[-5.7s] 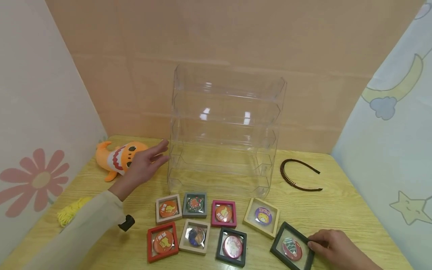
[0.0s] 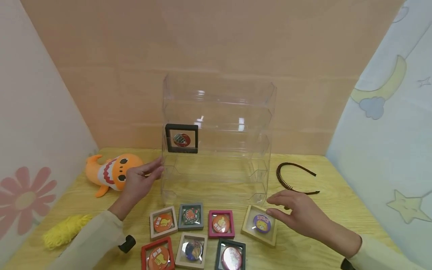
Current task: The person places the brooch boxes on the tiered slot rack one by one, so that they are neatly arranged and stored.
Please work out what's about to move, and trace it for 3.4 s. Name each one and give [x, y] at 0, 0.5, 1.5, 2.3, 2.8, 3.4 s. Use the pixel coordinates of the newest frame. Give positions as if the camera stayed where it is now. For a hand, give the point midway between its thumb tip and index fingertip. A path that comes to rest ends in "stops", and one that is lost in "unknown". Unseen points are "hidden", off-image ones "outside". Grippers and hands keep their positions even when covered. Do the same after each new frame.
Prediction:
yellow brooch box: [261, 224] [261, 224] [262, 227] [267, 237] [269, 222] [244, 162]

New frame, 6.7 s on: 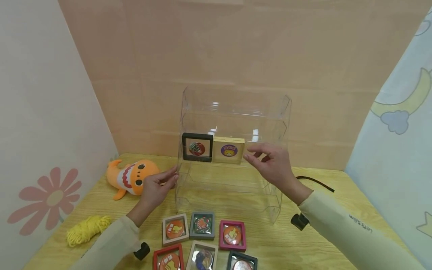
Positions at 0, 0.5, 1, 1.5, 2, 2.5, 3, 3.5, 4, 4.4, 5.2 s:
pink brooch box: [232, 235] [232, 235] [232, 235] [232, 235] [233, 234] [234, 234] [234, 222] [224, 195] [213, 171] [208, 171] [200, 175]

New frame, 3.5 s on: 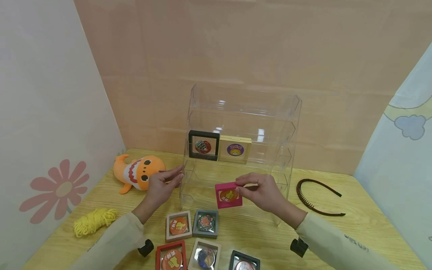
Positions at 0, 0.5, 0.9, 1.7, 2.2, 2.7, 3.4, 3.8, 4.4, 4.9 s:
pink brooch box: [228, 195] [218, 170] [214, 170] [205, 174] [201, 173] [197, 173] stops
right hand: [239, 189] [230, 167] [225, 168] [215, 172] [211, 173] [207, 173] [208, 173] [214, 179] [224, 236] [249, 265]

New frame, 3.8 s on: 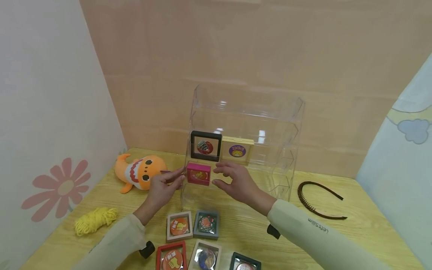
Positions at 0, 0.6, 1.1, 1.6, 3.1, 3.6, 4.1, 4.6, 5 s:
small black brooch box: [245, 265] [245, 265] [245, 265] [245, 266] [249, 265] [251, 255] [246, 239] [242, 205] [240, 190]
right hand: [215, 180] [225, 238] [250, 267] outside [261, 264] [259, 250] [257, 235] [256, 204] [254, 189]

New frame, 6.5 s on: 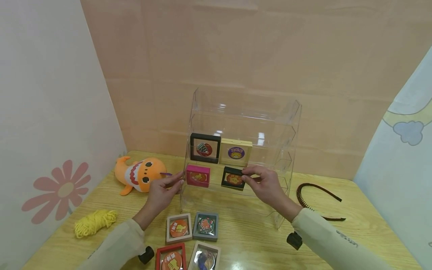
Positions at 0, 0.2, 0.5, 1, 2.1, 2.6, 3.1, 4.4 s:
small black brooch box: [234, 178] [232, 180] [230, 180] [225, 180] [220, 180] stops
right hand: [246, 178] [244, 179] [242, 180] [235, 180] [231, 180] [235, 178] [224, 204] [218, 231]

